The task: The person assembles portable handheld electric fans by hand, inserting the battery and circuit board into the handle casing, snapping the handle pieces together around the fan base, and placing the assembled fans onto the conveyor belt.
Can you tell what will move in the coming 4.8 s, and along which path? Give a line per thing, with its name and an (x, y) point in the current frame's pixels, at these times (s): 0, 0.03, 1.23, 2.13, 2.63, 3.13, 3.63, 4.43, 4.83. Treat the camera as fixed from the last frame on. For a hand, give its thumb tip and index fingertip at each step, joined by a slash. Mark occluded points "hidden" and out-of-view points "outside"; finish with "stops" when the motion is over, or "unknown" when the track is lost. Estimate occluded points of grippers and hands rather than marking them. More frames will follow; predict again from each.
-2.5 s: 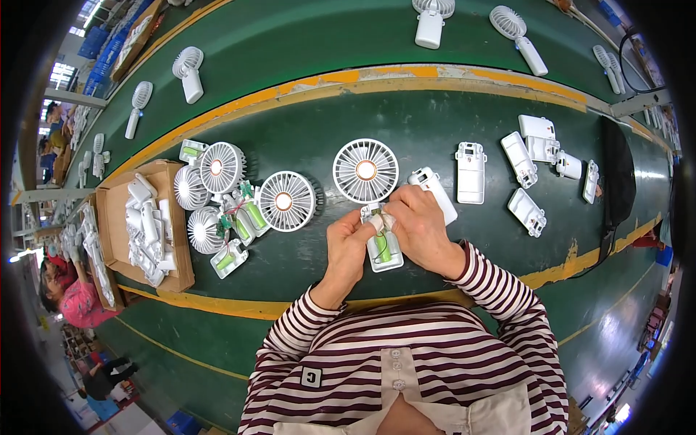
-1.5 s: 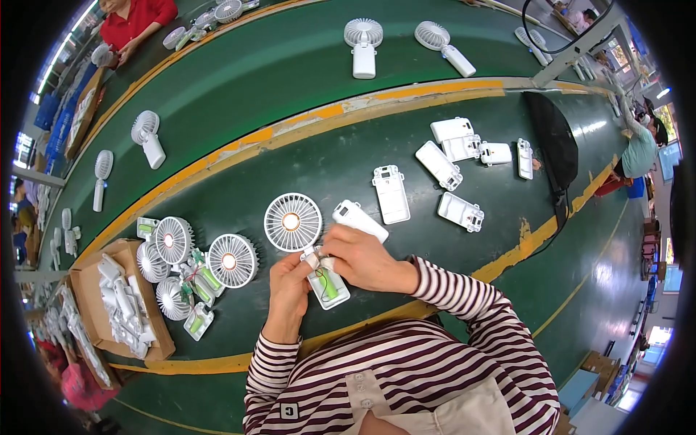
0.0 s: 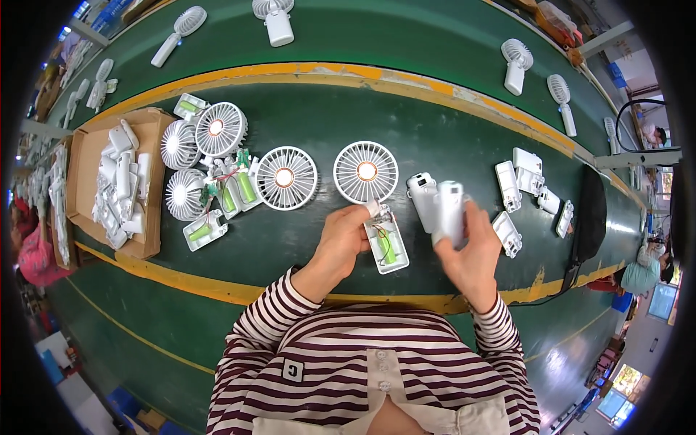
white handheld fan: (373, 198) (373, 198) (373, 193) (371, 192) (366, 187) (362, 187) (362, 190) (363, 188) (369, 193)
white plastic handle cover: (448, 213) (439, 219) (385, 228) (383, 225) (388, 228) (383, 232) (381, 230) (385, 230) (392, 239)
left hand: (375, 206)/(385, 209) (373, 203)/(384, 208) (360, 190)/(385, 200) (366, 191)/(386, 202) (376, 200)/(381, 200) (373, 205)/(381, 197) (372, 201)/(377, 201) (373, 205)/(385, 195) (383, 222)/(394, 202)
right hand: (445, 235)/(466, 204) (437, 244)/(457, 210) (393, 254)/(401, 224) (390, 252)/(399, 226) (384, 245)/(402, 217) (377, 236)/(374, 230) (372, 264)/(402, 221) (374, 253)/(395, 216) (371, 247)/(375, 225)

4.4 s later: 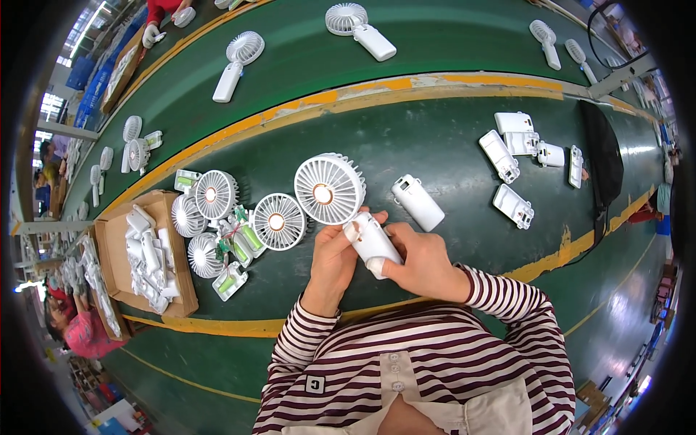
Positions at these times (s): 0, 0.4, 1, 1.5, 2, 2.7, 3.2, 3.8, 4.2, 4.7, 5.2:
white handheld fan: (345, 211) (350, 215) (352, 210) (355, 205) (355, 204) (340, 207) (348, 207) (352, 206) (357, 201) (370, 192) (380, 220)
white plastic handle cover: (373, 245) (380, 252) (377, 237) (375, 232) (373, 232) (371, 241) (375, 244) (379, 239) (384, 235) (392, 235) (386, 268)
white plastic handle cover: (418, 202) (418, 202) (418, 202) (418, 202) (418, 202) (418, 202) (418, 202) (418, 202) (418, 202) (418, 202) (452, 153)
left hand: (357, 225)/(369, 211) (366, 239)/(376, 215) (363, 217)/(370, 210) (347, 208)/(366, 207) (348, 205)/(370, 205) (355, 223)/(365, 206) (361, 222)/(368, 209) (375, 234)/(372, 207) (379, 227)/(378, 204) (367, 225)/(381, 197) (380, 264)/(395, 231)
right hand: (373, 267)/(385, 227) (365, 263)/(369, 240) (374, 256)/(387, 217) (380, 250)/(385, 219) (381, 248)/(383, 220) (365, 253)/(372, 240) (368, 254)/(372, 236) (375, 248)/(376, 232) (377, 244)/(378, 231) (398, 224)/(371, 230) (423, 172)/(413, 152)

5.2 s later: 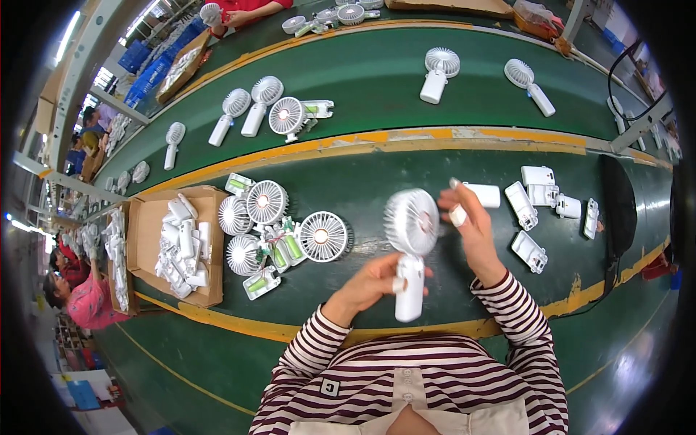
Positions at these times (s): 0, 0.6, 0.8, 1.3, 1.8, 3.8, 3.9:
white handheld fan: (411, 246) (423, 269) (422, 265) (397, 234) stops
white plastic handle cover: (410, 288) (419, 307) (420, 304) (409, 272) (441, 229) (459, 239) (459, 239)
left hand: (406, 282)/(422, 258) (418, 308)/(432, 278) (420, 302)/(429, 270) (410, 277)/(405, 240) (405, 256)/(414, 240) (394, 245)/(400, 241) (393, 245)/(399, 240)
right hand: (453, 210)/(446, 192) (424, 208)/(426, 218) (423, 207)/(427, 205) (399, 267)/(403, 254) (428, 237)/(447, 220) (414, 252)/(409, 243) (414, 253)/(409, 243)

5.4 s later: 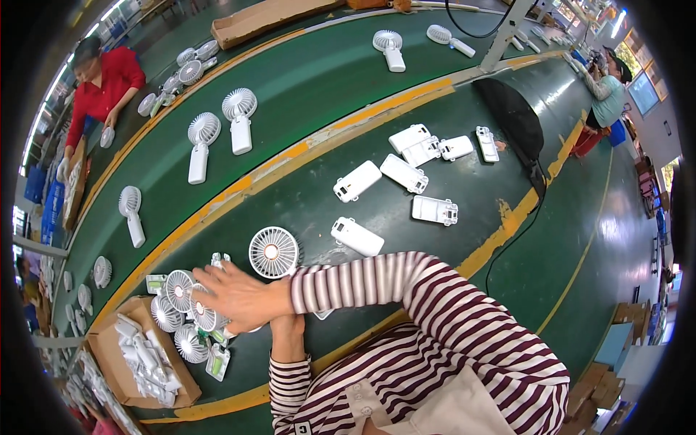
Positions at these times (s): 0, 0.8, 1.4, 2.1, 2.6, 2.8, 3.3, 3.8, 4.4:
white handheld fan: (282, 264) (295, 272) (295, 276) (302, 281) (297, 278) (297, 279) (299, 278) (296, 278) (299, 274)
white plastic handle cover: (403, 174) (383, 176) (358, 238) (344, 246) (344, 246) (344, 246) (344, 246) (344, 246) (359, 243)
left hand: (287, 280)/(285, 269) (302, 285)/(310, 276) (306, 290)/(312, 280) (316, 297)/(321, 287) (312, 292)/(315, 282) (311, 292)/(316, 283) (311, 291)/(316, 282) (306, 289)/(313, 281) (308, 282)/(316, 276)
right hand: (235, 322)/(195, 291) (393, 179)/(375, 161) (374, 269)/(366, 251) (303, 254)/(292, 231) (325, 289)/(310, 284) (323, 288)/(311, 284) (324, 290)/(309, 281) (346, 275)/(329, 262) (386, 255)/(375, 230)

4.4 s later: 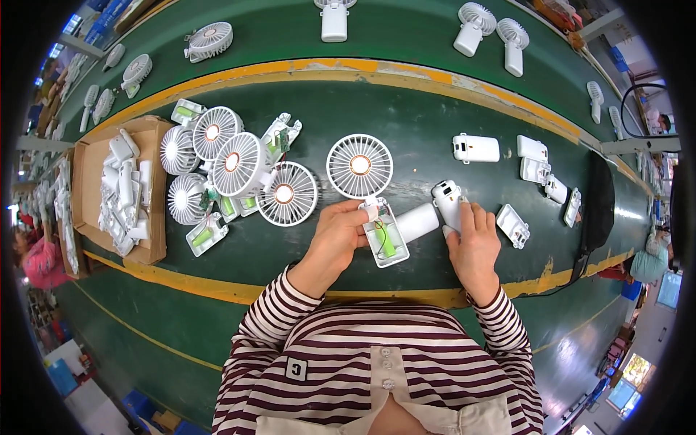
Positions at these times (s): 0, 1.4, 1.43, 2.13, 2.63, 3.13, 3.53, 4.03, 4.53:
white plastic handle cover: (451, 207) (378, 222) (378, 222) (381, 229) (384, 229) (387, 233) (392, 229) stops
left hand: (374, 208)/(383, 206) (355, 184)/(382, 193) (355, 184)/(382, 193) (375, 195)/(383, 199) (370, 197)/(383, 196) (377, 206)/(391, 197) (382, 209)/(392, 197) (387, 221)/(393, 198) (381, 206)/(394, 192)
right hand: (455, 232)/(466, 204) (392, 248)/(398, 210) (392, 248)/(398, 210) (377, 261)/(397, 220) (383, 233)/(383, 229) (377, 236)/(377, 224) stops

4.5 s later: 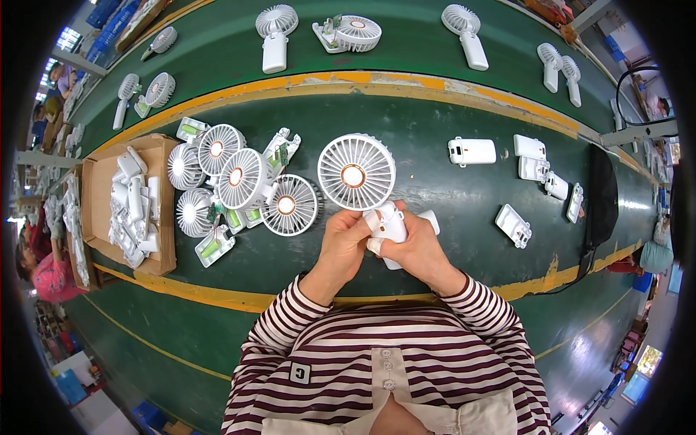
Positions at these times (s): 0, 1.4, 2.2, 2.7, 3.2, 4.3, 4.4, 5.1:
white handheld fan: (368, 197) (390, 178) (610, 194) stops
white plastic handle cover: (427, 222) (427, 222) (427, 222) (433, 225) hidden hidden hidden (476, 225)
white plastic handle cover: (388, 233) (409, 219) (610, 218) stops
white fan with open handle: (350, 34) (350, 34) (417, 40) (407, 54) (418, 165) (456, 213) (449, 214) (401, 243)
left hand: (378, 213)/(391, 199) (392, 209)/(396, 188) (376, 202)/(379, 190) (422, 239)/(433, 217) (395, 273)/(396, 261) (386, 251)/(403, 244) (371, 238)/(396, 241) (402, 280)/(405, 265)
right hand: (373, 241)/(379, 228) (382, 227)/(381, 215) (440, 41)/(458, 28) (411, 55)/(439, 32) (448, 152)/(468, 111) (516, 199)/(521, 163) (512, 205)/(513, 168) (429, 202)/(422, 180)

